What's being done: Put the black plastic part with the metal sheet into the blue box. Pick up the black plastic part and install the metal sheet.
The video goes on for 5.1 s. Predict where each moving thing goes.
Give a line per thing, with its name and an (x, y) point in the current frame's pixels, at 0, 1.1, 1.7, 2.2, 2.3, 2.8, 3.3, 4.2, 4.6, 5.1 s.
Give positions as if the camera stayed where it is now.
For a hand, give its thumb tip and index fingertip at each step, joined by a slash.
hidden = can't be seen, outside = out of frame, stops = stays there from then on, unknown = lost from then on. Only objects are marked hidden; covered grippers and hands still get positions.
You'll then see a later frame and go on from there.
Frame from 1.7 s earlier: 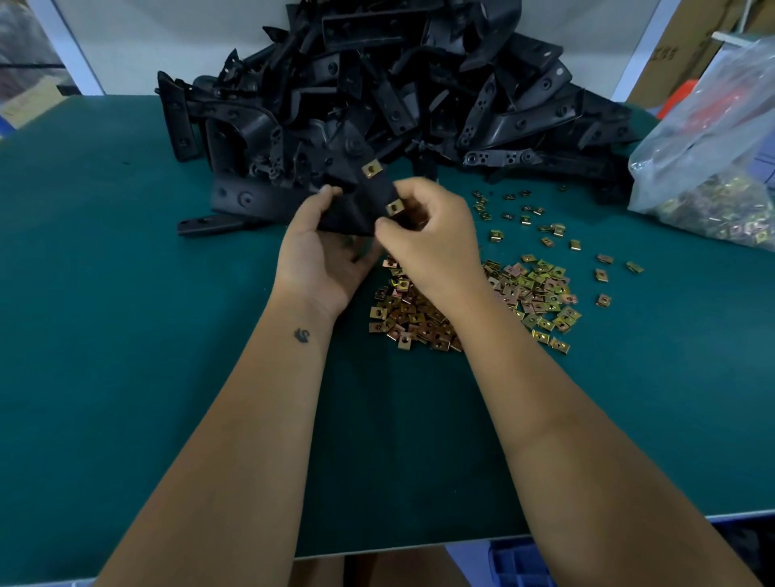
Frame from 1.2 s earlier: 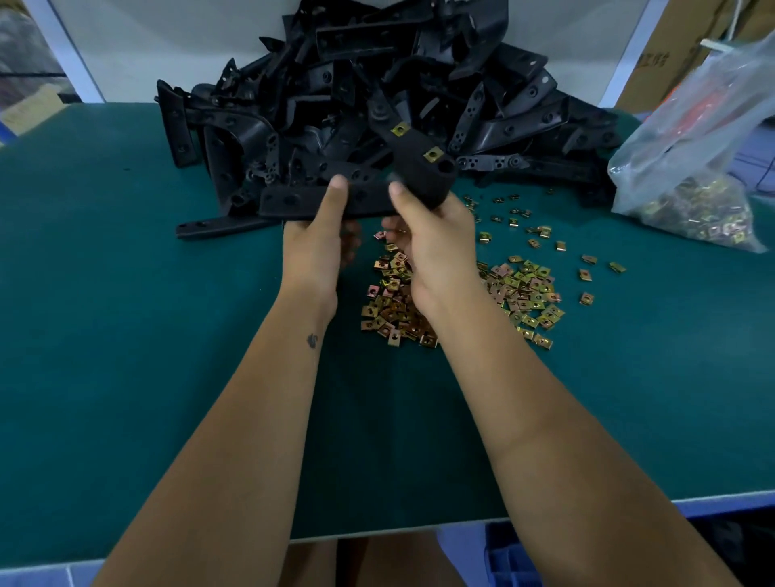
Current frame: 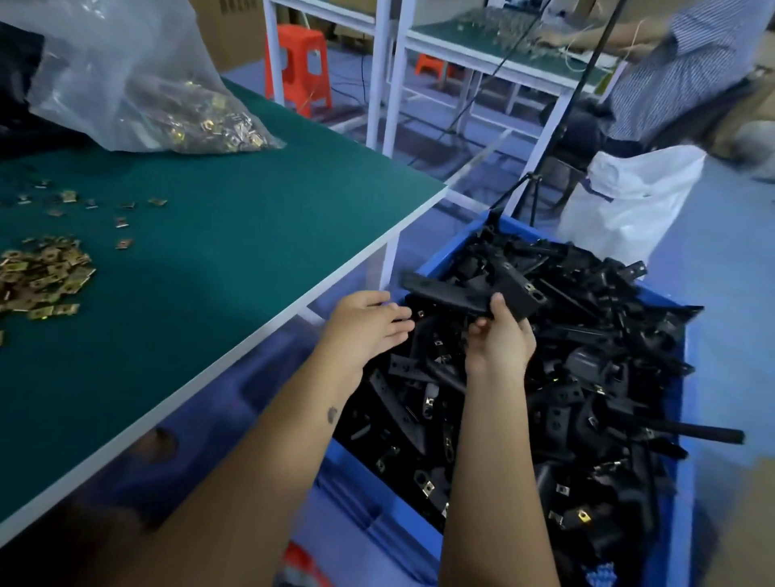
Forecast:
left hand: (390, 307)/(397, 297) outside outside outside outside outside outside outside outside outside
right hand: (489, 298)/(498, 295) outside outside outside outside outside outside outside outside outside

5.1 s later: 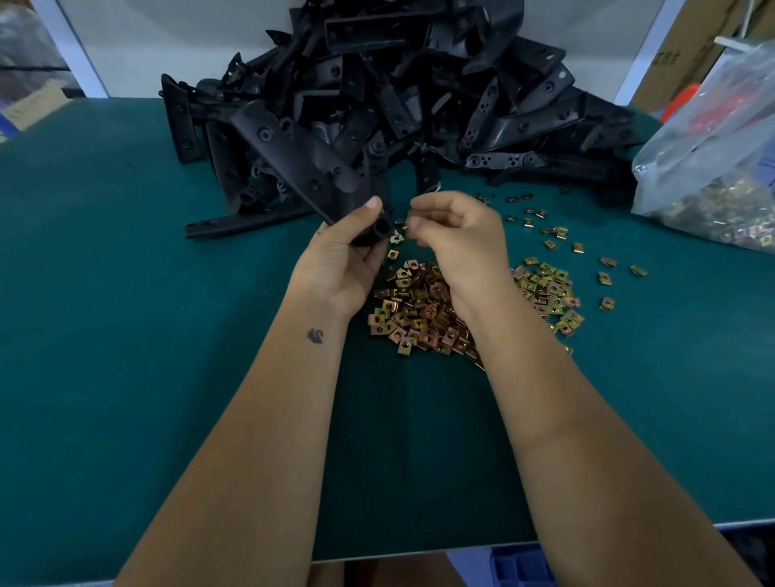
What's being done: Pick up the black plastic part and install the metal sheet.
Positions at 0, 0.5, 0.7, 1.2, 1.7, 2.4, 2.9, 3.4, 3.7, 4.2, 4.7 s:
black plastic bracket: (329, 188) (333, 182) (332, 183) (336, 184) (334, 181) (341, 181) (352, 188) (347, 188) (344, 191) (328, 198) (316, 204)
small brass metal clip: (408, 221) (406, 200) (407, 203) (404, 214) (403, 205) (404, 206) (406, 215) (403, 215) (401, 211) (380, 222) (369, 227)
left hand: (381, 205)/(372, 197) (382, 200)/(379, 196) (381, 201)/(377, 196) (382, 201)/(381, 196) (381, 197)/(388, 191) (383, 194)/(391, 192) (390, 202)/(401, 206) (394, 209)/(403, 208) (388, 203)/(390, 198) (374, 202)/(368, 189) (363, 196)/(337, 198)
right hand: (411, 223)/(410, 204) (408, 213)/(411, 192) (410, 213)/(409, 202) (407, 218)/(402, 209) (406, 211)/(402, 202) (400, 206)/(411, 216) (404, 212)/(423, 229) (401, 216)/(420, 230) (421, 196)/(400, 216) (428, 211)/(409, 208) (378, 269)/(380, 254)

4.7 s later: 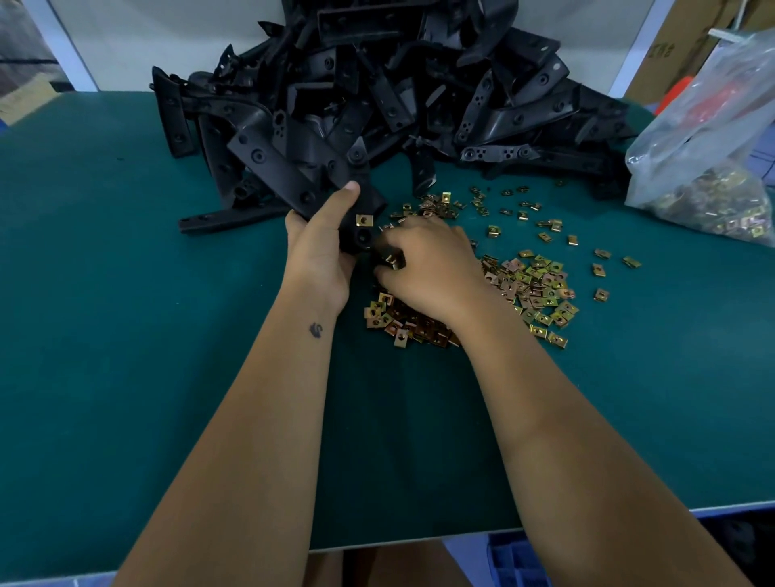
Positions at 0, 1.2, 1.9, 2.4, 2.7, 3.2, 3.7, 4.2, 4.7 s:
black plastic bracket: (311, 197) (323, 194) (298, 199) (276, 205) (293, 201) (339, 189) (347, 190) (344, 191) (352, 193)
small brass metal clip: (364, 220) (374, 226) (352, 213) (334, 211) (349, 214) (386, 228) (392, 231) (389, 230) (395, 232)
small brass metal clip: hidden hidden hidden hidden (392, 219) (410, 191) (415, 187) (407, 192) (410, 194)
left hand: (358, 189)/(332, 192) (370, 194)/(349, 188) (341, 184)/(321, 188) (321, 183)/(303, 191) (338, 186)/(323, 191) (384, 195)/(370, 188) (394, 200)/(382, 197) (390, 199)/(383, 197) (397, 203)/(384, 193)
right hand: (374, 263)/(376, 248) (408, 205)/(396, 197) (412, 224)/(403, 216) (379, 253)/(367, 246) (396, 224)/(382, 202) (406, 200)/(406, 180) (421, 186)/(407, 193) (414, 188)/(398, 198) (407, 195)/(403, 198)

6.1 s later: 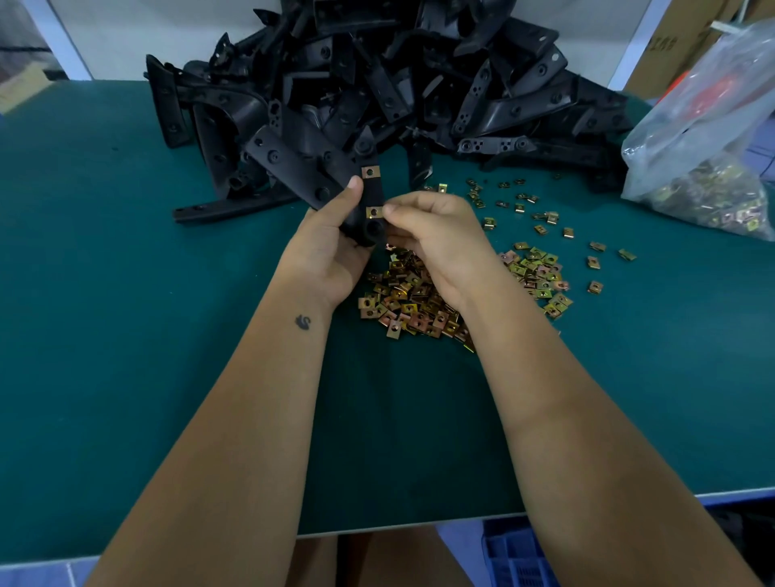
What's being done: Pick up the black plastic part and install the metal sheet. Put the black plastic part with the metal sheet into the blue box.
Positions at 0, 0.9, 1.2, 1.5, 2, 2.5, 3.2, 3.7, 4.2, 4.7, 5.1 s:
black plastic bracket: (325, 191) (338, 186) (344, 184) (344, 185) (334, 181) (388, 182) (540, 179) outside hidden hidden hidden
small brass metal clip: (374, 213) (384, 221) (388, 227) (386, 229) (385, 190) (463, 167) (630, 115) outside hidden hidden hidden
small brass metal clip: (371, 172) (389, 179) (394, 185) (393, 188) (377, 150) (444, 131) (583, 92) outside hidden hidden hidden
left hand: (363, 183)/(373, 183) (380, 190)/(380, 180) (386, 193)/(381, 182) (386, 194)/(382, 182) (341, 183)/(358, 177) (326, 176)/(327, 184) (458, 181)/(462, 202) outside outside outside (405, 195)/(431, 201)
right hand: (381, 213)/(374, 215) (407, 183)/(399, 184) (404, 183)/(396, 186) (404, 186)/(395, 191) (376, 205)/(370, 205) (422, 160)/(422, 169) (545, 179)/(546, 198) outside outside outside (461, 231)/(450, 233)

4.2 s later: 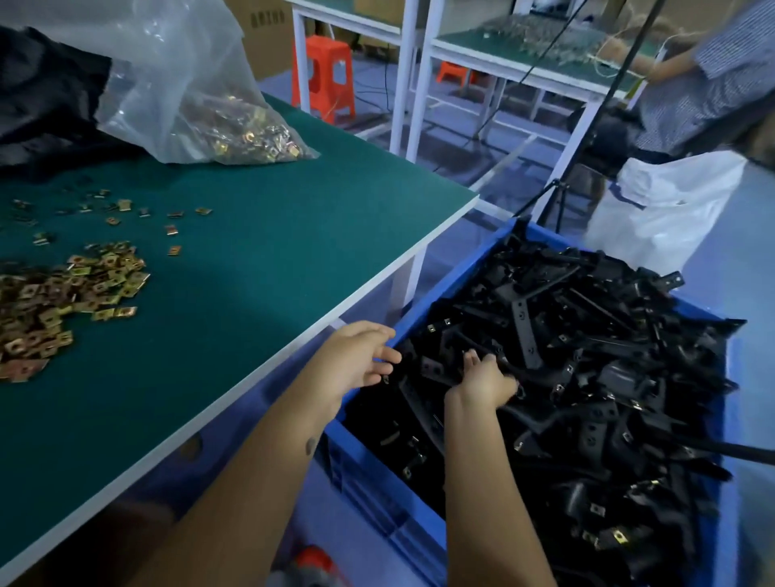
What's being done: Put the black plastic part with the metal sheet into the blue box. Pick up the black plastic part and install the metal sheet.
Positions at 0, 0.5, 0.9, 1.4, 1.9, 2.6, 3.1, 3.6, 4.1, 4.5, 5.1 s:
pile of brass metal clips: (61, 300) (61, 300) (61, 300) (61, 300) (61, 300) (61, 300) (61, 300) (61, 300) (24, 325) (30, 324) (10, 339)
left hand: (381, 332)/(397, 335) (247, 208)/(271, 213) outside outside outside outside outside outside outside outside outside
right hand: (489, 362)/(491, 361) (315, 210)/(309, 187) outside outside outside outside outside (115, 162)/(109, 169) outside (77, 167)/(98, 153) outside

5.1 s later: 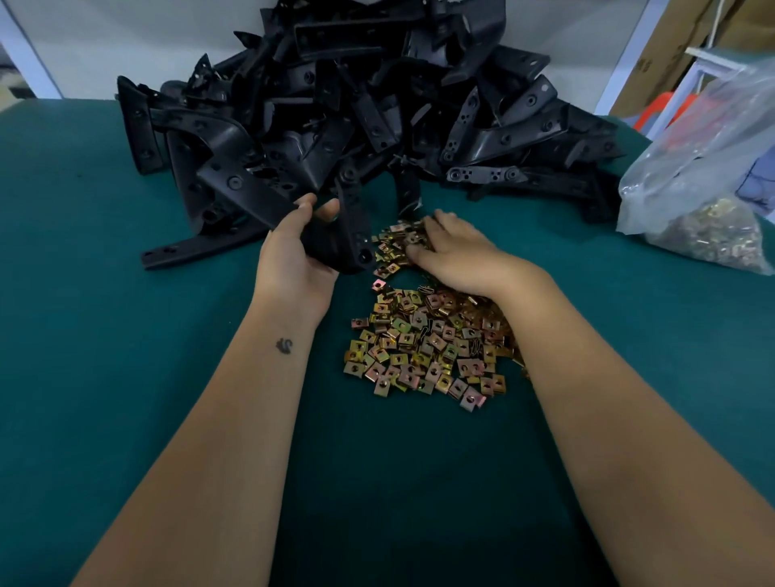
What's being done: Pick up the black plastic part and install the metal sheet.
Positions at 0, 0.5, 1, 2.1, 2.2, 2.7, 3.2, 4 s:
black plastic bracket: (291, 218) (282, 219) (273, 221) (299, 223) (270, 221) (267, 226) (320, 223) (319, 229)
small brass metal clip: hidden hidden hidden hidden hidden hidden (402, 228) (397, 210)
pile of brass metal clips: (426, 333) (434, 329) (403, 323) (377, 273) stops
left hand: (318, 207)/(321, 197) (311, 207)/(314, 194) (297, 209)/(299, 202) (317, 218)/(324, 206) (293, 211)/(296, 202) (288, 219)/(285, 212) (324, 227)/(305, 198) (338, 205)/(320, 199)
right hand: (404, 245)/(425, 213) (490, 261)/(484, 233) (387, 383)/(423, 265) (395, 262)/(391, 256) (399, 260)/(392, 256) (368, 268)/(373, 258) (406, 231)/(406, 214) (400, 224)/(399, 212)

